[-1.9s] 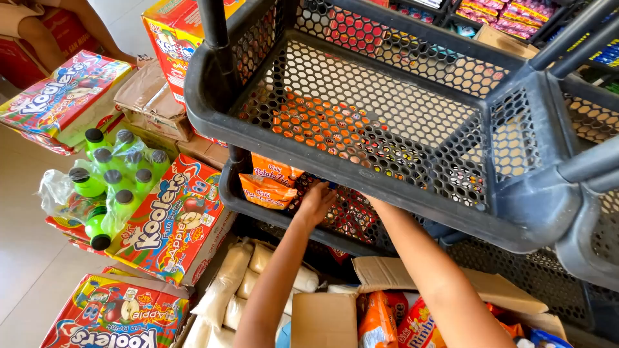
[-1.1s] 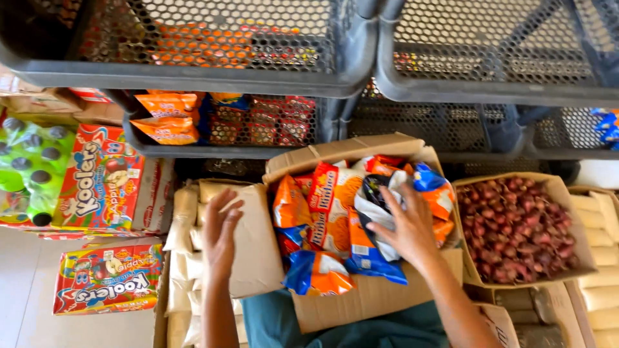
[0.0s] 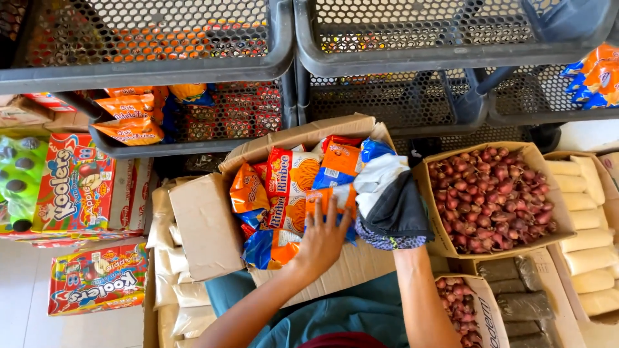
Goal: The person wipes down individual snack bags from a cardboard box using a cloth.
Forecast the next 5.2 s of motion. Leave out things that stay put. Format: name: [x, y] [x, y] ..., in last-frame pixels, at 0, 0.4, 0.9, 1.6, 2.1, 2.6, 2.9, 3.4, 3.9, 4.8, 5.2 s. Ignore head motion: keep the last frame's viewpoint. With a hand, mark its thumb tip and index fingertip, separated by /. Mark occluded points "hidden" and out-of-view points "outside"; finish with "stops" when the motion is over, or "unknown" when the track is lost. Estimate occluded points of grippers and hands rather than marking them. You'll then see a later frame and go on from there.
black and grey cloth: [390, 203] [406, 199] [318, 199] [315, 200] [329, 203] [376, 208] [344, 219] [357, 209] [371, 228] [335, 213] [367, 194]
orange and blue Potato Fries snack bag: [330, 210] [305, 198] [306, 216] [301, 211] [296, 212] [316, 223] [321, 232] [318, 220] [335, 223] [318, 225] [326, 223]
left hand: [338, 231]/[346, 205] [288, 208]/[287, 190] [293, 218]/[308, 208] [287, 216]/[314, 204] [267, 211]/[298, 194] [282, 219]/[307, 207] [298, 220]/[329, 211] [284, 217]/[317, 202] [305, 217]/[328, 207] [297, 227]/[304, 204] [293, 224]/[302, 200]
right hand: [393, 182]/[384, 178] [432, 190]/[420, 185] [317, 224]/[321, 205] [306, 228]/[316, 214] [315, 232]/[341, 202] [399, 183]/[381, 181] [356, 201]/[351, 194] [368, 217]/[379, 195] [361, 216]/[364, 192] [327, 219]/[331, 197] [357, 202]/[361, 174]

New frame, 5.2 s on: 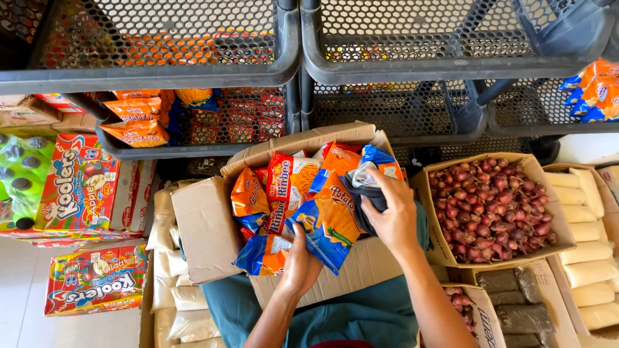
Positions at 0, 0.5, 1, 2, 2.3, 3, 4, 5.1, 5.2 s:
black and grey cloth: [368, 193] [320, 217] [333, 222] [337, 247] [350, 238] [367, 212] [309, 202] [331, 173] [323, 185]
orange and blue Potato Fries snack bag: [328, 221] [311, 207] [315, 198] [310, 206] [334, 259] [329, 235] [306, 200] [311, 205] [304, 202]
left hand: [296, 222]/[304, 199] [298, 226]/[319, 211] [297, 224]/[319, 207] [275, 219]/[301, 201] [326, 239]/[340, 232] [315, 234]/[327, 212] [286, 221]/[309, 229] [301, 206]/[309, 183] [293, 205]/[304, 182]
right hand: [360, 201]/[364, 173] [314, 226]/[318, 200] [322, 228]/[327, 209] [332, 254]/[331, 237] [346, 244]/[345, 204] [366, 191]/[364, 178] [304, 195]/[315, 188] [318, 169]/[327, 157] [313, 184]/[320, 172]

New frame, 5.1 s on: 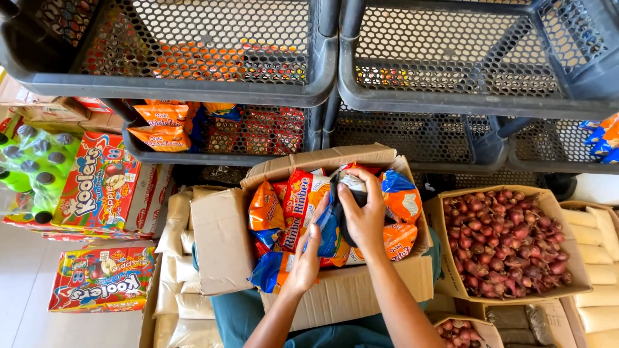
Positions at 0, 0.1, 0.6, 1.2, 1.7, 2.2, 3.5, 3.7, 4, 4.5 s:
black and grey cloth: [350, 193] [341, 205] [346, 199] [331, 209] [347, 203] [341, 228] [323, 238] [351, 202] [327, 244] [362, 217]
orange and blue Potato Fries snack bag: [328, 224] [321, 220] [325, 228] [312, 226] [323, 233] [314, 227] [313, 217] [320, 232] [319, 213] [331, 233]
left hand: [319, 225]/[327, 200] [310, 223]/[321, 199] [316, 232]/[329, 209] [292, 224]/[304, 200] [291, 226]/[320, 210] [280, 223]/[310, 201] [298, 234]/[319, 227] [304, 238]/[317, 224] [297, 237]/[321, 225] [323, 250]/[313, 223]
right hand: [338, 188]/[347, 176] [331, 203]/[340, 192] [337, 195]/[346, 189] [318, 209]/[325, 203] [337, 193]/[346, 187] [332, 225]/[341, 216] [316, 237]/[325, 222] [341, 200]/[350, 191] [318, 242]/[328, 229] [351, 214]/[359, 205]

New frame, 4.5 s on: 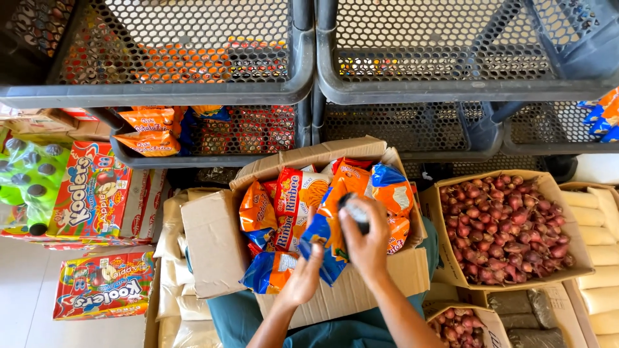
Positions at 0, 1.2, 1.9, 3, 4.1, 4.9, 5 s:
black and grey cloth: [355, 214] [352, 220] [348, 220] [373, 218] [344, 233] [330, 241] [328, 241]
orange and blue Potato Fries snack bag: [327, 230] [325, 245] [316, 239] [348, 247] [333, 213] [324, 232] [322, 234]
left hand: [319, 248]/[308, 220] [318, 242]/[325, 220] [299, 240]/[308, 228] [307, 247]/[326, 216] [303, 219]/[314, 200] [307, 221]/[323, 208] [309, 222]/[323, 210]
right hand: [343, 211]/[351, 202] [340, 215]/[347, 204] [335, 222]/[344, 211] [349, 225]/[350, 199] [339, 228]/[348, 217] [317, 235]/[324, 225] [318, 236]/[325, 226]

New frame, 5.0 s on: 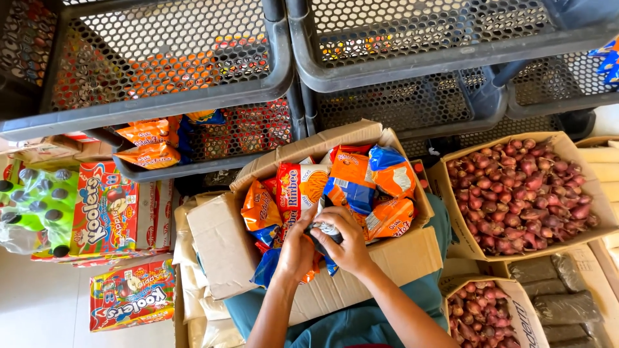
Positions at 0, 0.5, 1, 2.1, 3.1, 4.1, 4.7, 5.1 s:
black and grey cloth: [324, 235] [334, 226] [339, 215] [336, 221] [354, 205] [354, 216] [345, 206] [355, 217]
orange and blue Potato Fries snack bag: [320, 227] [320, 234] [320, 228] [318, 232] [335, 241] [344, 249] [324, 238] [328, 236]
left hand: [305, 218]/[320, 203] [310, 215]/[326, 204] [303, 217]/[319, 204] [314, 231]/[308, 197] [325, 256]/[333, 215] [343, 236]/[336, 225] [312, 235]/[324, 234] [321, 236]/[327, 224]
right hand: [314, 231]/[319, 220] [325, 219]/[331, 212] [330, 210]/[340, 206] [328, 207]/[338, 201] [346, 188]/[352, 186] [336, 203]/[342, 195] [338, 204]/[345, 197] [345, 210]/[353, 202]

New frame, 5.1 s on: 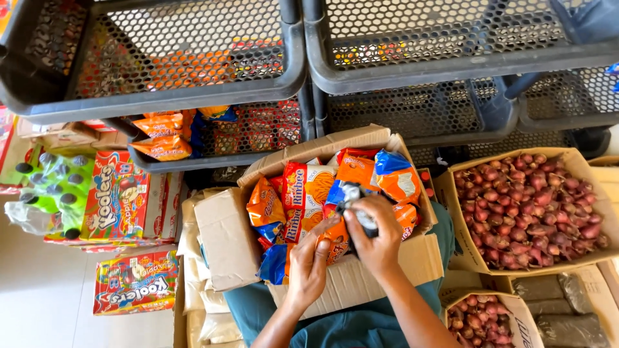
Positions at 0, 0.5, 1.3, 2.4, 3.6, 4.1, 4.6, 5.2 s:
black and grey cloth: [359, 217] [364, 228] [397, 205] [355, 224] [335, 195] [314, 243] [322, 257] [337, 240]
orange and blue Potato Fries snack bag: [331, 235] [330, 240] [340, 221] [317, 229] [301, 225] [300, 211] [305, 207] [328, 218]
left hand: [324, 235]/[331, 223] [325, 244]/[331, 229] [293, 236]/[299, 214] [306, 243]/[314, 226] [291, 237]/[302, 217] [289, 233]/[299, 221] [299, 240]/[284, 206] [318, 236]/[322, 205]
right hand: [349, 209]/[357, 202] [355, 217]/[362, 209] [390, 190]/[404, 184] [340, 220]/[343, 210] [325, 182]/[330, 181] [303, 238]/[311, 231] [309, 250]/[316, 245] [328, 230]/[336, 227]

